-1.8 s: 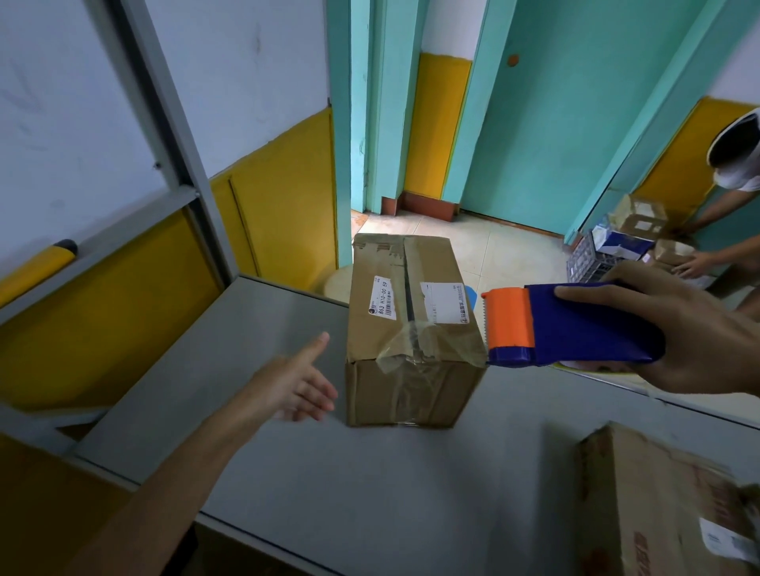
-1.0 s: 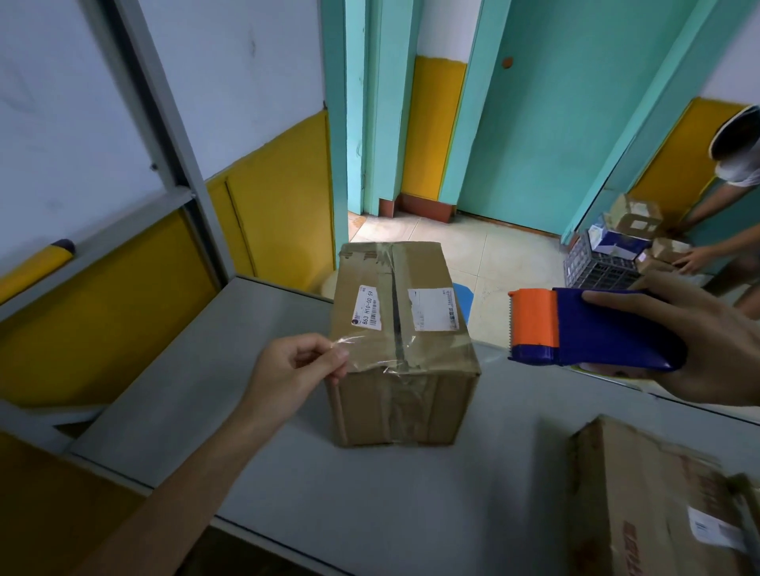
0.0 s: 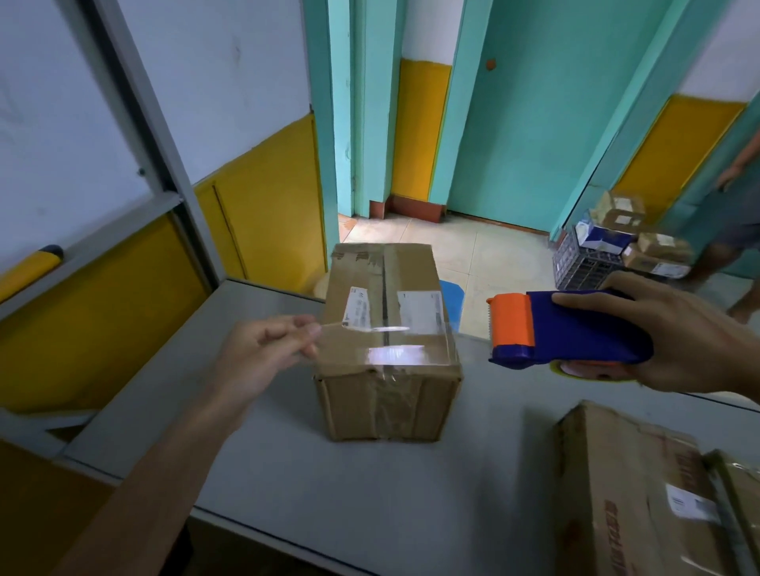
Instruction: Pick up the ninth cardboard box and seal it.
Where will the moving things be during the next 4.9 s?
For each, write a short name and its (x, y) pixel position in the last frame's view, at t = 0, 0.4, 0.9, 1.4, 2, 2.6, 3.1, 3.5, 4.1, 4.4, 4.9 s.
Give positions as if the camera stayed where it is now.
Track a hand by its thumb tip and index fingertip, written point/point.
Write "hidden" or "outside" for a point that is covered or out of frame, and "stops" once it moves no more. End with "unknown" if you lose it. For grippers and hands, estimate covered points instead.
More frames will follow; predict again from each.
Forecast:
cardboard box with two white labels: (387, 338) (387, 338) (387, 338) (398, 340) (396, 336) (391, 334) (389, 332) (381, 332) (379, 332) (376, 331) (367, 327)
blue and orange tape dispenser: (568, 331) (561, 356) (537, 362) (531, 362) (569, 370) (524, 421) (497, 427) stops
left hand: (321, 324)/(324, 357) (314, 356)/(314, 384) (312, 374)/(314, 400) (411, 325)/(409, 287) (416, 350)/(414, 310) (412, 349)/(407, 309) (401, 324)/(397, 281) (315, 346)/(320, 341) (333, 361)/(332, 342) (363, 359)/(325, 350) (317, 364)/(307, 365)
right hand: (579, 377)/(551, 298) (574, 401)/(539, 326) (553, 403)/(521, 334) (547, 401)/(509, 325) (583, 411)/(542, 329) (534, 424)/(489, 381) (481, 440)/(470, 384) (452, 343)/(452, 344) (422, 383)/(438, 355) (391, 371)/(436, 349) (370, 357)/(371, 339)

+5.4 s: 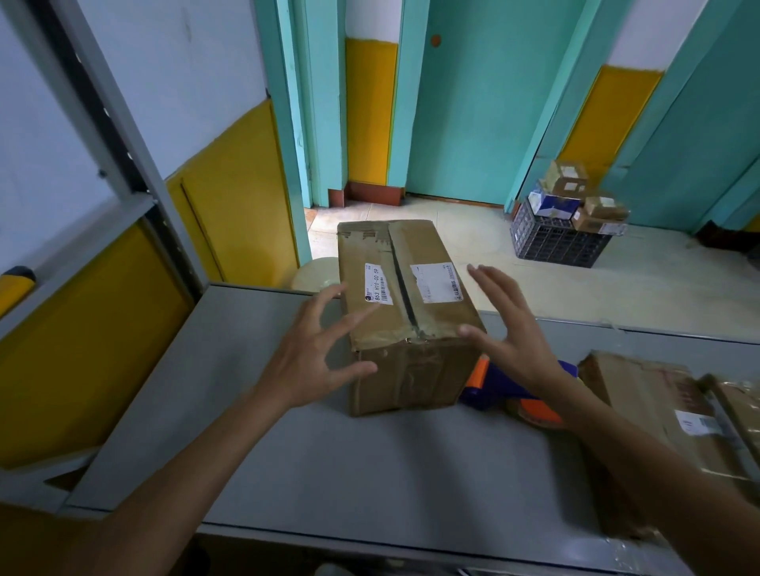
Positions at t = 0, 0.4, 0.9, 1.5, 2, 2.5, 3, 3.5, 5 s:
cardboard box with two white labels: (406, 315) (406, 311) (410, 313) (409, 310) (407, 308) (404, 307) (281, 288) (194, 311) (549, 441)
blue and orange tape dispenser: (518, 390) (518, 390) (518, 390) (518, 390) (518, 390) (518, 390) (497, 373) (340, 318) (398, 392)
left hand: (378, 362)/(378, 299) (397, 356)/(387, 318) (387, 354)/(380, 314) (339, 354)/(376, 310) (359, 355)/(380, 305) (375, 353)/(365, 307) (245, 356)/(222, 295) (170, 395)/(133, 333) (515, 503)/(519, 447)
right hand: (454, 327)/(466, 264) (437, 341)/(439, 297) (475, 355)/(447, 302) (487, 345)/(447, 301) (469, 351)/(446, 300) (501, 399)/(491, 332) (473, 376)/(462, 360) (322, 323)/(296, 307) (583, 362)/(579, 323)

